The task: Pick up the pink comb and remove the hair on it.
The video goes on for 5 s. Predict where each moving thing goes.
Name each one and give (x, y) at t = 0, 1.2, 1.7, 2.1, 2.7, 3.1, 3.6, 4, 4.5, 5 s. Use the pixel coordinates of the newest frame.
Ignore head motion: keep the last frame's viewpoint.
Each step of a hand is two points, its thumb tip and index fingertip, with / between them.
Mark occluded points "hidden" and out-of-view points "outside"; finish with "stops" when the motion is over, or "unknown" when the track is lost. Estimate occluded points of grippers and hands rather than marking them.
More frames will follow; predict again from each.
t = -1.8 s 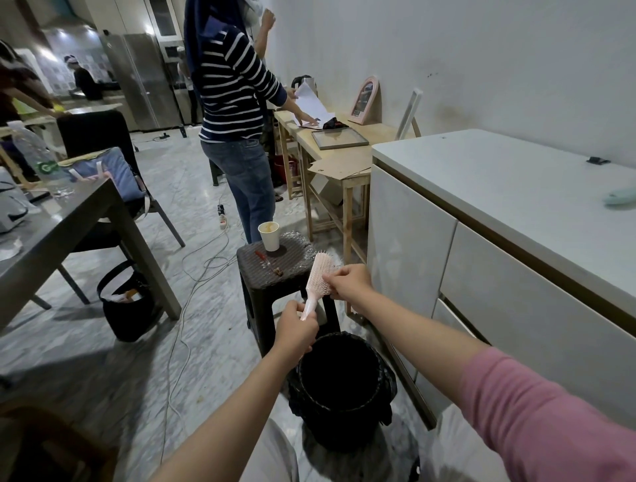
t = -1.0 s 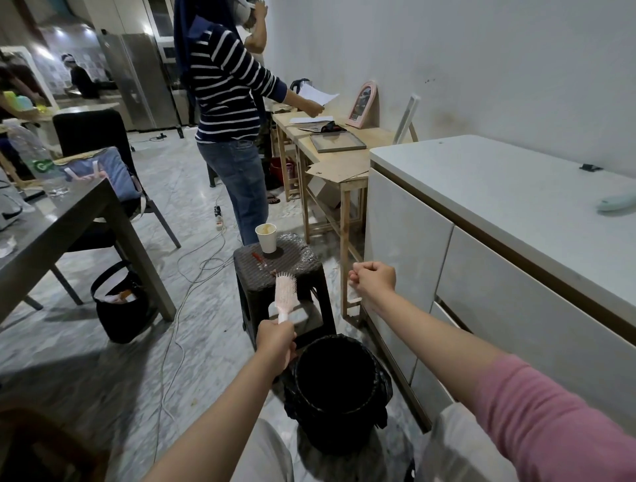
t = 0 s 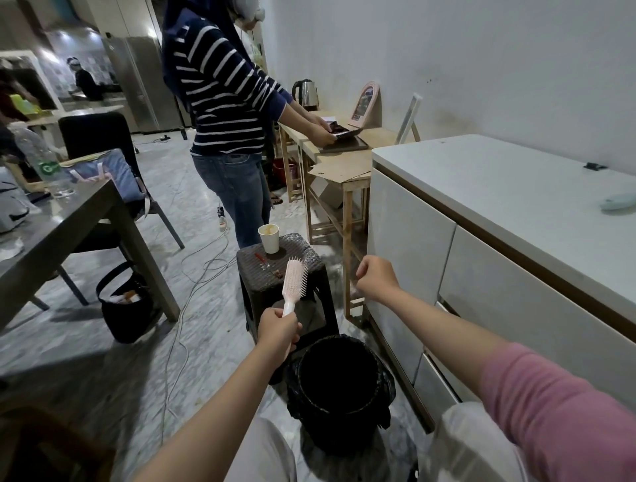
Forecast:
pink hairbrush comb: (291, 296) (320, 288) (333, 287) (320, 304) (298, 314) (298, 314) (309, 300) (314, 287) (311, 291) (315, 304)
left hand: (291, 319)/(292, 317) (316, 308)/(318, 312) (328, 312)/(330, 314) (319, 320)/(320, 323) (302, 324)/(300, 331) (300, 326)/(300, 332) (308, 324)/(310, 322) (313, 308)/(313, 310) (308, 320)/(305, 319) (310, 328)/(311, 328)
right hand: (364, 285)/(358, 280) (327, 247)/(331, 246) (358, 237)/(357, 248) (359, 226)/(357, 236) (347, 269)/(347, 274) (343, 270)/(351, 271) (305, 280)/(323, 279) (310, 274)/(326, 275) (325, 283)/(326, 287) (341, 279)/(328, 267)

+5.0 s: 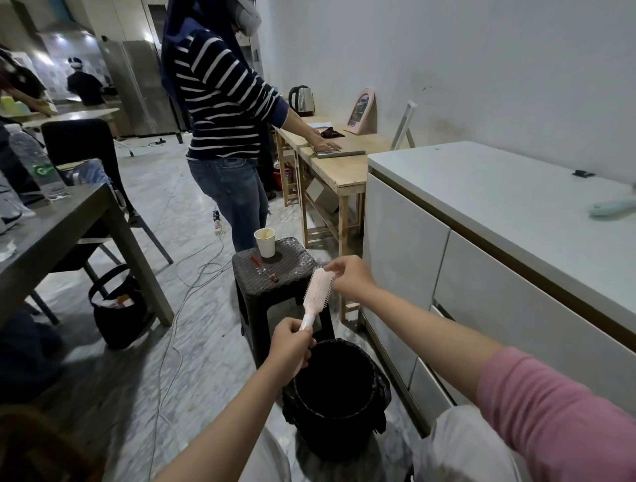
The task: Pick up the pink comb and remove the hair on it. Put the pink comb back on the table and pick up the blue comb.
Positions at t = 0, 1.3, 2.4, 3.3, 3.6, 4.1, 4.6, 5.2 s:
pink hairbrush comb: (312, 307) (329, 311) (335, 266) (486, 150) (592, 108) outside outside outside
light blue hairbrush comb: (622, 206) (622, 206) (622, 206) (622, 206) (622, 206) (622, 206) (622, 206) outside
left hand: (306, 331)/(308, 331) (315, 334)/(314, 334) (334, 287)/(332, 281) (486, 173)/(479, 159) (593, 119)/(583, 111) outside outside outside/(632, 181)
right hand: (338, 282)/(325, 271) (338, 257)/(340, 267) (348, 240)/(357, 231) (502, 131)/(509, 130) (611, 90)/(613, 93) outside outside outside

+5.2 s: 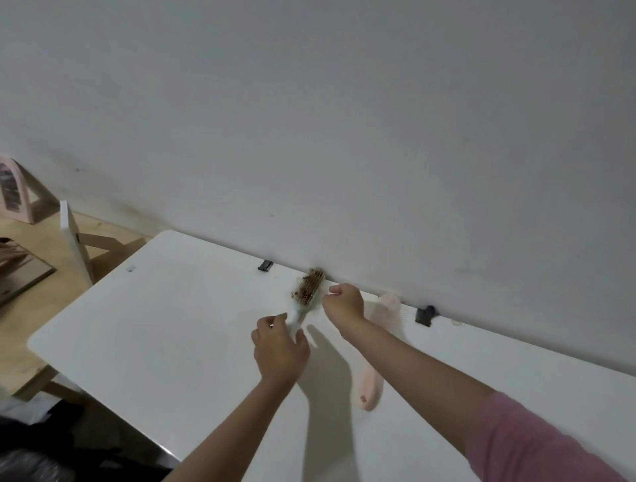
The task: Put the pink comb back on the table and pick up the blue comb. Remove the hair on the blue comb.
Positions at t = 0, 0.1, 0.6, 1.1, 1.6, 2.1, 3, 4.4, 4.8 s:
light blue hairbrush comb: (299, 312) (299, 310) (294, 307) (216, 335) (61, 468) outside outside outside outside
left hand: (298, 328)/(283, 312) (286, 325)/(273, 315) (284, 341)/(277, 339) (213, 374)/(208, 365) outside outside outside outside outside
right hand: (330, 300)/(327, 297) (315, 301)/(316, 303) (296, 296)/(301, 299) (208, 314)/(218, 315) (23, 463)/(51, 448) outside outside outside outside

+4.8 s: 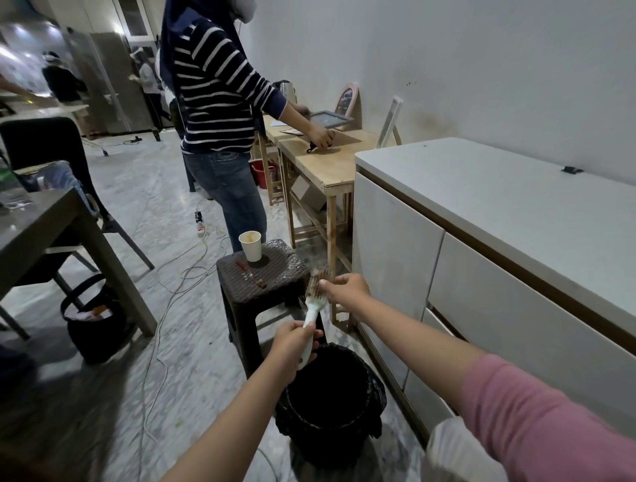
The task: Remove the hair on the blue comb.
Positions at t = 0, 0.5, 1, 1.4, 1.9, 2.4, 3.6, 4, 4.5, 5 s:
light blue hairbrush comb: (312, 311) (305, 310) (252, 325) (244, 307) (267, 303) (302, 307) (298, 314) (267, 340) (282, 338) (302, 330)
left hand: (313, 322)/(316, 329) (302, 324)/(309, 334) (256, 336)/(264, 342) (253, 320)/(257, 329) (271, 318)/(275, 326) (303, 323)/(303, 329) (299, 325)/(305, 331) (277, 351)/(283, 353) (287, 355)/(293, 362) (306, 345)/(310, 351)
right hand: (316, 281)/(329, 284) (322, 289)/(329, 297) (351, 297)/(349, 301) (366, 317)/(364, 321) (357, 326)/(349, 308) (306, 294)/(318, 285) (354, 306)/(357, 305) (371, 294)/(370, 291) (352, 314)/(337, 303) (303, 309)/(320, 304)

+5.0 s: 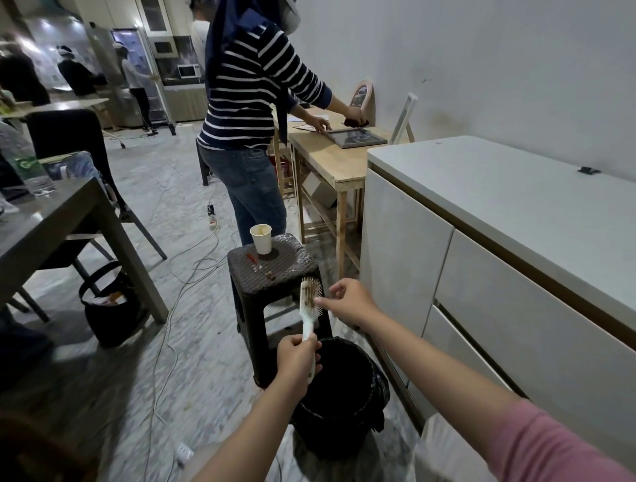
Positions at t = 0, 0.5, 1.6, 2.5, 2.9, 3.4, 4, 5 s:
light blue hairbrush comb: (309, 320) (314, 310) (266, 309) (301, 308) (323, 305) (298, 300) (261, 330) (298, 302)
left hand: (313, 334)/(316, 341) (320, 330)/(317, 333) (277, 325)/(285, 327) (303, 322)/(308, 328) (324, 325)/(325, 326) (298, 315)/(309, 325) (272, 339)/(277, 339) (299, 317)/(301, 320)
right hand: (311, 299)/(328, 295) (315, 298)/(319, 296) (376, 273)/(373, 270) (353, 291)/(348, 281) (330, 276)/(338, 285) (336, 280)/(337, 289) (365, 249)/(363, 248) (340, 275)/(342, 274)

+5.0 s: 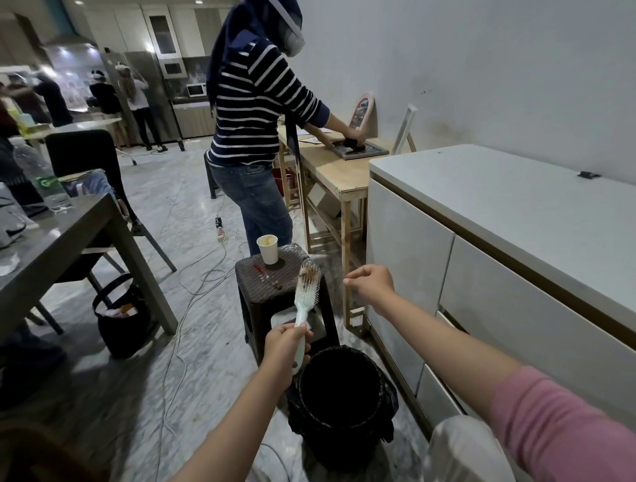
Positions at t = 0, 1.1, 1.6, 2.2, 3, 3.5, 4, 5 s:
light blue hairbrush comb: (303, 309) (318, 312) (249, 344) (281, 323) (314, 310) (312, 311) (281, 330) (319, 311)
left hand: (305, 324)/(306, 327) (315, 332)/(318, 336) (256, 358)/(262, 357) (283, 339)/(288, 346) (316, 322)/(319, 328) (310, 323)/(315, 325) (286, 344)/(291, 348) (320, 325)/(317, 332)
right hand: (344, 282)/(346, 281) (345, 267)/(345, 272) (378, 266)/(376, 269) (361, 294)/(356, 282) (308, 284)/(320, 304) (337, 280)/(345, 290) (339, 285)/(337, 299) (315, 279)/(321, 276)

